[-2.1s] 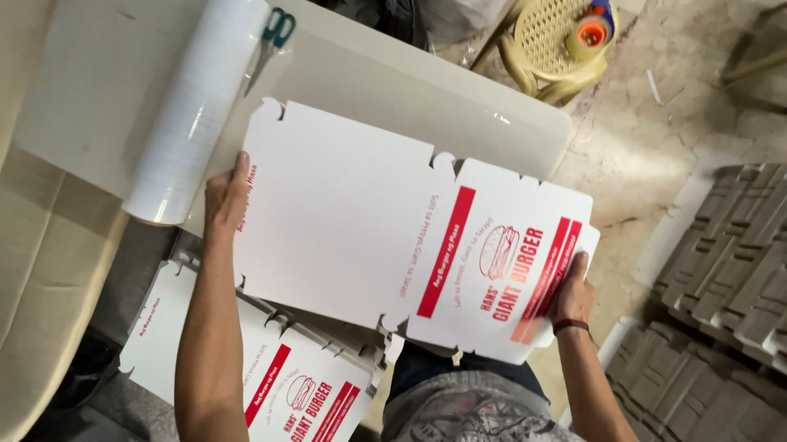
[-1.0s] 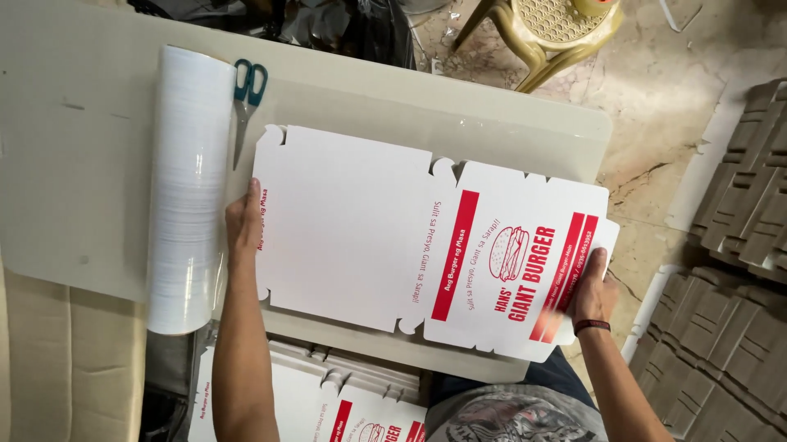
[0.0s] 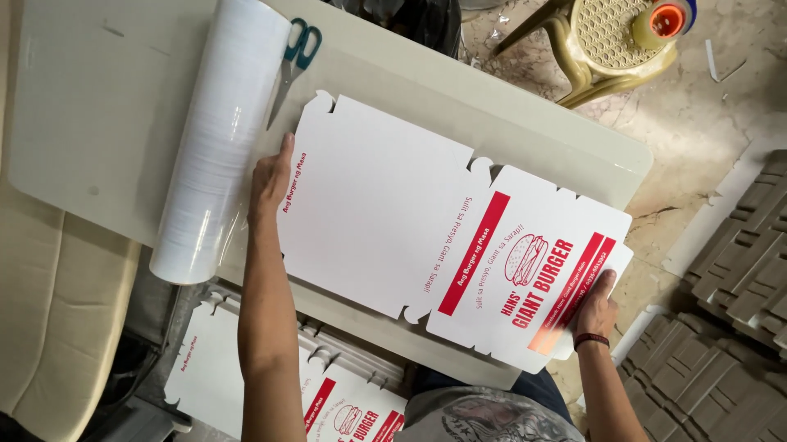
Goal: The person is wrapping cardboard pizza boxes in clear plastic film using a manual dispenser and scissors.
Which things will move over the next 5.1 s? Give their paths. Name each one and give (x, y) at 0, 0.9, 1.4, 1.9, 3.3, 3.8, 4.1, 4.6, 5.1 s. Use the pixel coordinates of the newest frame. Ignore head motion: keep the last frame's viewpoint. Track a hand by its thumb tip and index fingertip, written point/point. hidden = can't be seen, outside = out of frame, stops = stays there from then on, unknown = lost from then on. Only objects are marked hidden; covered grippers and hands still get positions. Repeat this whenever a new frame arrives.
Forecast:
stack of flat white printed burger boxes: (449, 233) (415, 233) (424, 254) (449, 266) (456, 257) (462, 246) (461, 256) stops
left hand: (289, 138)/(299, 169) (302, 144)/(295, 179) (410, 348)/(389, 335) (557, 405)/(530, 371) (529, 368)/(501, 364) (543, 356)/(504, 346) (534, 388)/(508, 372) outside outside
right hand: (609, 267)/(585, 290) (603, 280)/(585, 311) (592, 298)/(574, 292) (577, 314)/(581, 311) (608, 213)/(602, 190) (590, 221)/(592, 185) (618, 198)/(624, 170) (637, 351)/(642, 331) (454, 440)/(464, 404)

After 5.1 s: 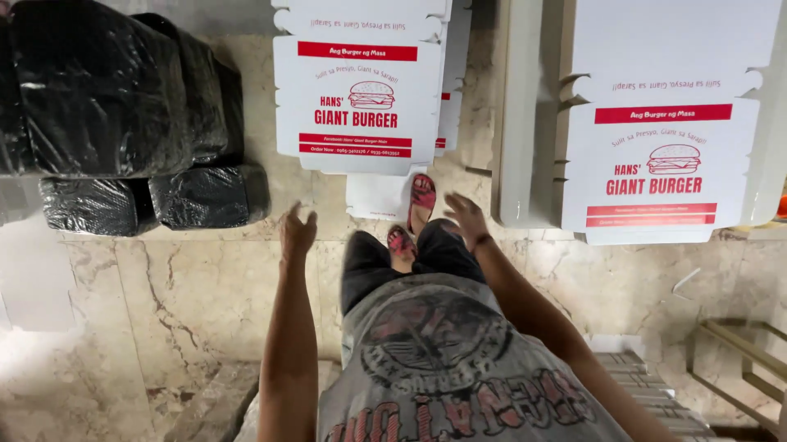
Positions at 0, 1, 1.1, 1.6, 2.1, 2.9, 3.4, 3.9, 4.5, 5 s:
stack of flat white printed burger boxes: (357, 49) outside outside outside outside outside outside outside outside (309, 122)
left hand: (314, 210)/(300, 200) (272, 108)/(271, 110) (260, 85)/(259, 70) outside outside outside outside outside outside outside
right hand: (447, 191)/(457, 193) (394, 119)/(402, 143) (385, 114)/(396, 132) (355, 162)/(356, 170) (366, 141)/(355, 160) (369, 217)/(411, 227) (407, 192)/(402, 153) (382, 190)/(405, 161) (421, 187)/(433, 194) (357, 334)/(377, 312)

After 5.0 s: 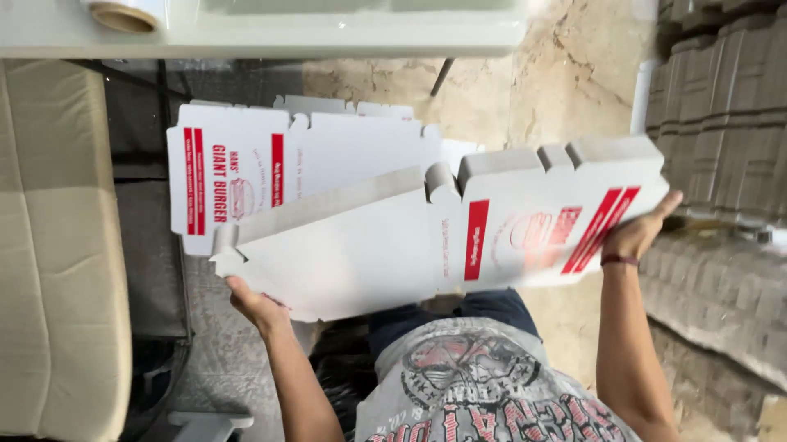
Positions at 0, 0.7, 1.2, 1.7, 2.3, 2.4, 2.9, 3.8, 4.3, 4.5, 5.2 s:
stack of flat white printed burger boxes: (437, 233) (664, 172) outside outside outside outside outside outside outside outside outside
left hand: (231, 283)/(246, 268) (444, 125)/(442, 176) outside outside outside outside outside outside outside outside outside
right hand: (675, 198)/(641, 177) outside outside outside outside outside outside outside outside outside outside

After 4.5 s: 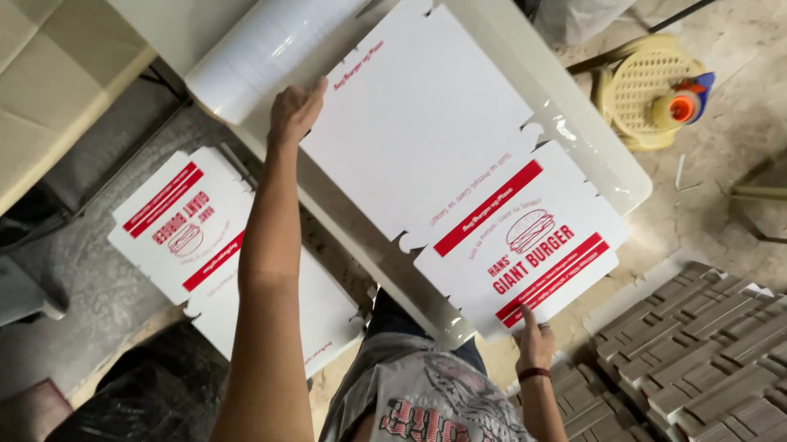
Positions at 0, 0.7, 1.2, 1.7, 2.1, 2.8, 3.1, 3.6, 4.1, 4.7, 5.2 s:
stack of flat white printed burger boxes: (457, 178) (458, 181) (447, 172) (448, 182) (465, 185) (484, 217) (488, 209) (489, 210) (474, 196) (459, 170) (460, 160)
left hand: (324, 77)/(312, 108) (321, 173)/(312, 178) (367, 182)/(333, 186) (355, 198)/(340, 199) (469, 311)/(447, 293) (487, 322)/(468, 304) (488, 317)/(473, 301) (493, 317)/(471, 308) (529, 343)/(525, 322) (514, 338)/(522, 319) (491, 337)/(515, 312)
right hand: (525, 305)/(526, 318) (568, 138)/(585, 152) (443, 46)/(481, 58) (481, 34)/(504, 65) (589, 186)/(599, 204) (585, 200)/(599, 215) (584, 196)/(596, 211) (590, 205)/(589, 196) (506, 179)/(502, 148) (285, 128)/(301, 95) (290, 145)/(297, 103)

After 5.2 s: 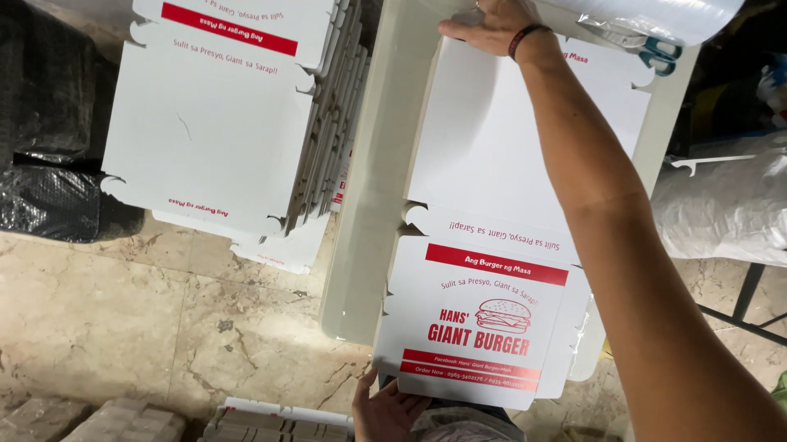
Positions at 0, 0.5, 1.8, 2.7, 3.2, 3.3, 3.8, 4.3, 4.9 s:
stack of flat white printed burger boxes: (507, 215) (504, 232) stops
sheet of clear plastic film: (460, 377) (460, 377) (460, 377) (460, 377) (471, 387) (465, 362) (460, 341) (464, 374) (469, 369)
left hand: (378, 370)/(414, 370) (384, 376)/(358, 352) (395, 394)/(380, 362) (368, 352)/(366, 346) (362, 402)/(361, 430) (363, 368)/(359, 392) (375, 318)/(373, 328) (380, 336)/(380, 336) (360, 348)/(356, 345)

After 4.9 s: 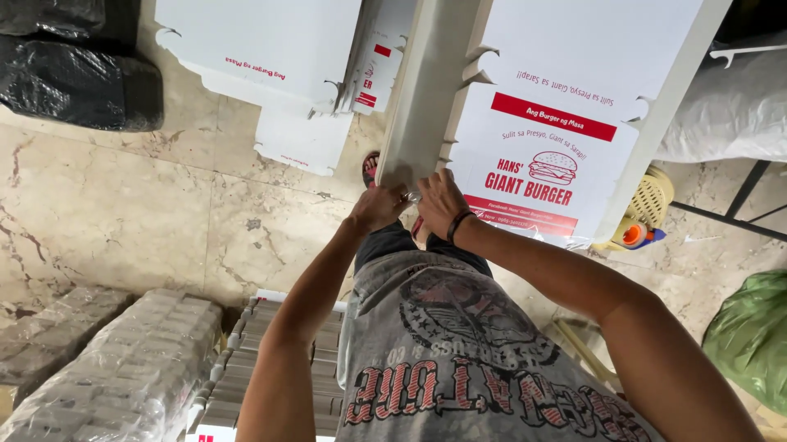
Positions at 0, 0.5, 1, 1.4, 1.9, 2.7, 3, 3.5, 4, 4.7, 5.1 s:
sheet of clear plastic film: (504, 223) (493, 225) (544, 231) (544, 228) (553, 231) (543, 230) (542, 231) (511, 221) (532, 211) hidden hidden
left hand: (411, 200)/(406, 199) (426, 209)/(435, 187) (538, 202)/(550, 178) (607, 259)/(598, 252) (600, 248)/(594, 229) (611, 229)/(601, 220) (609, 225)/(601, 218) (468, 151)/(425, 141) (467, 167)/(456, 160) outside outside
right hand: (427, 207)/(436, 205) (430, 192)/(435, 192) (631, 252)/(630, 220) (613, 254)/(609, 240) (598, 242)/(601, 242) (608, 239)/(608, 242) (603, 234)/(600, 235) (593, 216)/(580, 218) (609, 205)/(589, 210) outside (721, 11)/outside

